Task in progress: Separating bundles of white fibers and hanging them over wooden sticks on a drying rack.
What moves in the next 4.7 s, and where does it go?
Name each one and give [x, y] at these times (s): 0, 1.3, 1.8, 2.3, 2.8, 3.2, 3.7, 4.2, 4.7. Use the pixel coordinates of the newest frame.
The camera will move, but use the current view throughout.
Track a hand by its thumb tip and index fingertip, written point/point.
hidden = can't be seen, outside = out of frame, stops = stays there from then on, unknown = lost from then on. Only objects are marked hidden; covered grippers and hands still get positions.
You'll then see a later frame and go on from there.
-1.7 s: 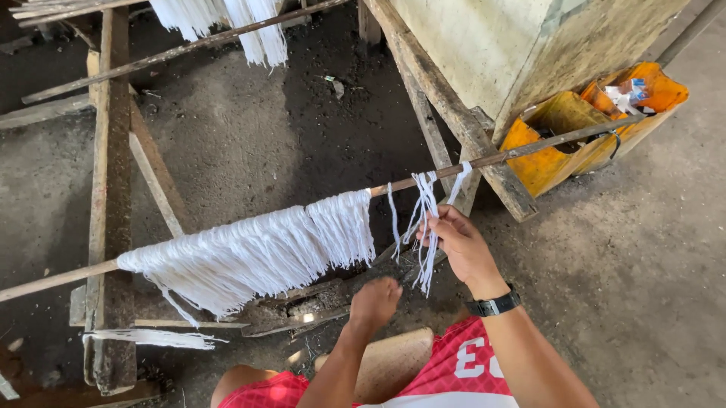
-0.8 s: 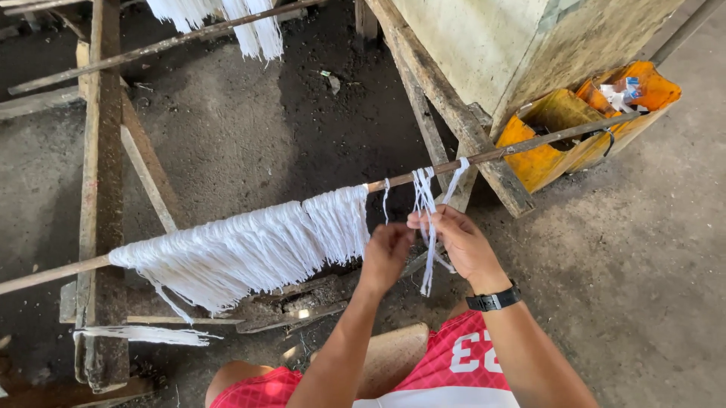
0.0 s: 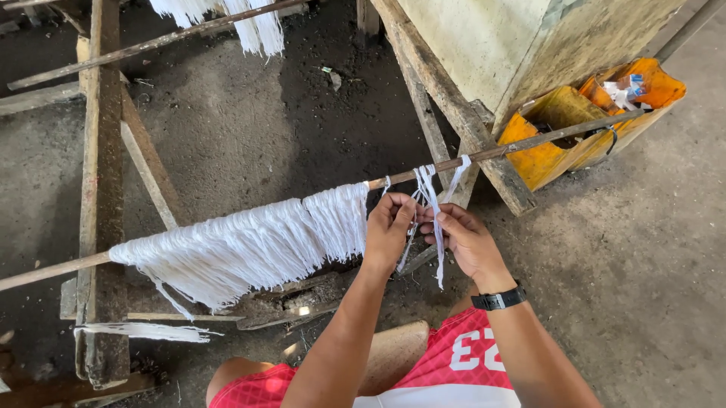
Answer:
left hand: [412, 199]/[416, 205] [409, 232]/[423, 242] [408, 251]/[421, 260] [424, 272]/[428, 275] [419, 255]/[417, 258] [404, 290]/[397, 283] [414, 268]/[419, 275] [410, 287]/[404, 296] [414, 264]/[414, 263]
right hand: [437, 214]/[427, 211] [419, 211]/[410, 213] [417, 221]/[406, 213] [415, 233]/[408, 230] [414, 224]/[409, 224] [418, 222]/[414, 232] [419, 227]/[414, 231] [445, 219]/[436, 216] [435, 229]/[436, 223]

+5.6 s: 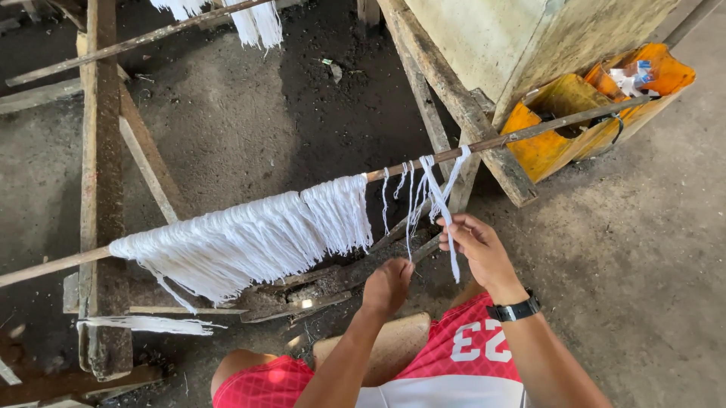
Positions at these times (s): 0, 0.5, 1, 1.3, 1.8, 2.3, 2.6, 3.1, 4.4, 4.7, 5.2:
left hand: [409, 266]/[408, 267] [439, 264]/[430, 259] [416, 262]/[417, 260] [382, 252]/[386, 253] [378, 267]/[385, 276] [440, 273]/[437, 270] [430, 231]/[427, 233] [397, 226]/[402, 230] [395, 244]/[392, 242] [402, 231]/[392, 224] [396, 223]/[404, 228]
right hand: [451, 225]/[443, 224] [435, 242]/[434, 240] [445, 236]/[440, 238] [467, 226]/[461, 226] [460, 227]/[463, 223] [438, 241]/[436, 237] [443, 237]/[434, 239] [460, 223]/[455, 226] [454, 226]/[450, 225] [446, 240]/[451, 231] [466, 237]/[466, 224]

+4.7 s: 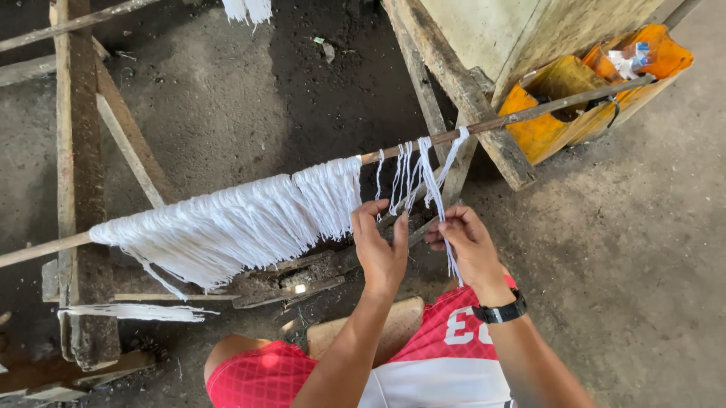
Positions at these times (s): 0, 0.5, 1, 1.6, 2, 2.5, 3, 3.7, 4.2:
left hand: [398, 216]/[387, 209] [391, 208]/[400, 213] [393, 233]/[385, 227] [431, 210]/[426, 217] [421, 215]/[416, 220] [425, 267]/[415, 262] [418, 234]/[419, 228] [425, 257]/[426, 262] [407, 206]/[411, 212]
right hand: [442, 225]/[447, 216] [462, 222]/[463, 208] [449, 226]/[444, 222] [437, 228]/[436, 229] [428, 201]/[426, 200] [419, 207]/[417, 210] [424, 212]/[419, 208] [415, 227]/[413, 223] [421, 227]/[420, 226]

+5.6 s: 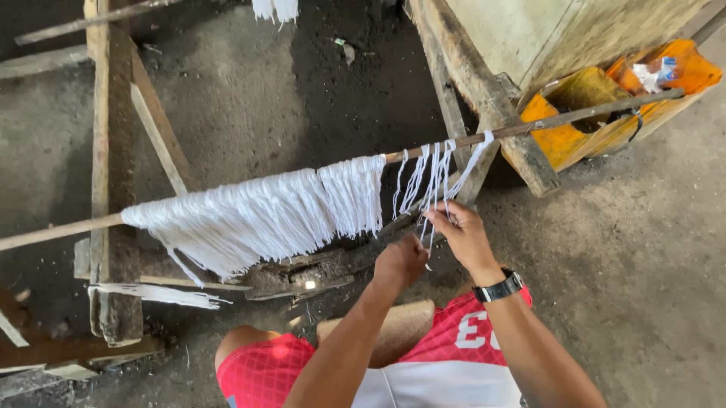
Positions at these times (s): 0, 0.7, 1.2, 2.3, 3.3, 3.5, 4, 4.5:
loose bundle of white fiber strands: [433, 190] [434, 187] [434, 183] [439, 179] [439, 175] stops
left hand: [428, 247]/[417, 254] [414, 227]/[419, 227] [417, 242]/[412, 236] [443, 217]/[436, 205] [415, 201]/[419, 203] [408, 214]/[412, 213] [417, 207]/[420, 206] [416, 202]/[424, 208]
right hand: [426, 210]/[426, 205] [437, 212]/[434, 210] [451, 216]/[437, 214] [459, 200]/[452, 194] [479, 201]/[485, 179] [475, 207]/[479, 199] [464, 220]/[474, 215] [495, 206]/[494, 190]

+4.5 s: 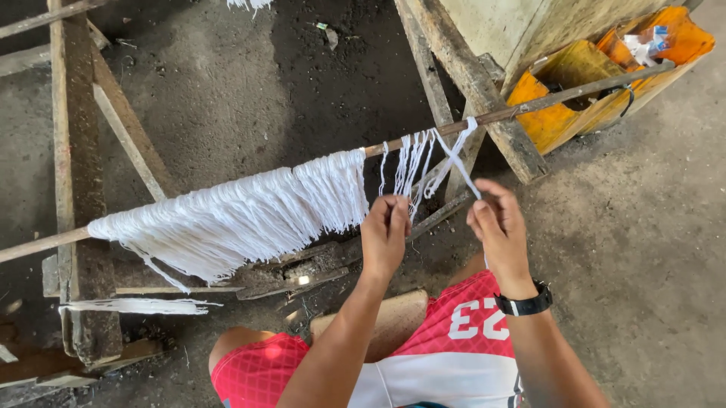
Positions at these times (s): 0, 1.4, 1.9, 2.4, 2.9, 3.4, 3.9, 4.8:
loose bundle of white fiber strands: [420, 170] [416, 157] [416, 157] [416, 157] [416, 157] [416, 157] [418, 162] [437, 169]
small bundle of white fibers: [456, 148] [456, 148] [467, 170] [470, 176] [461, 152] [467, 134] stops
left hand: [400, 202]/[409, 208] [394, 213]/[401, 209] [440, 181]/[436, 161] [452, 181]/[451, 177] [433, 182]/[442, 183] [412, 195]/[421, 187] [393, 194]/[404, 191] [397, 183]/[405, 181]
right hand: [481, 201]/[480, 186] [458, 173]/[472, 149] [452, 177]/[451, 171] [464, 190]/[465, 183] [474, 182]/[478, 164] [432, 162]/[429, 146] [425, 159]/[421, 153] [442, 164]/[435, 163]

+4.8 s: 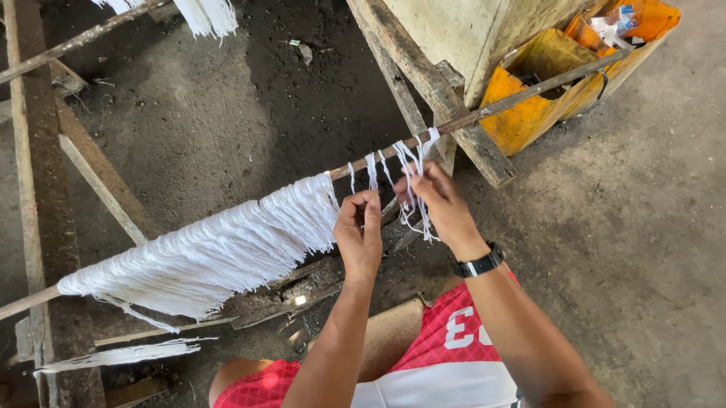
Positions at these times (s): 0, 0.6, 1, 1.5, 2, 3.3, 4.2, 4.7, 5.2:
loose bundle of white fiber strands: [406, 184] [416, 186] [411, 188] [416, 190] [422, 152] [376, 201] [381, 204] stops
left hand: [369, 200]/[378, 197] [386, 200]/[395, 190] [396, 198]/[389, 186] [393, 193]/[392, 182] [437, 161]/[426, 156] [374, 196]/[369, 187] [355, 198]/[363, 190] [374, 217]/[374, 215] [370, 218]/[372, 220]
right hand: [413, 176]/[407, 175] [428, 206]/[418, 212] [428, 242]/[414, 245] [434, 250]/[420, 252] [425, 251]/[419, 262] [381, 203]/[381, 195] [394, 202]/[392, 197] [386, 226]/[387, 206] [389, 230]/[389, 208]

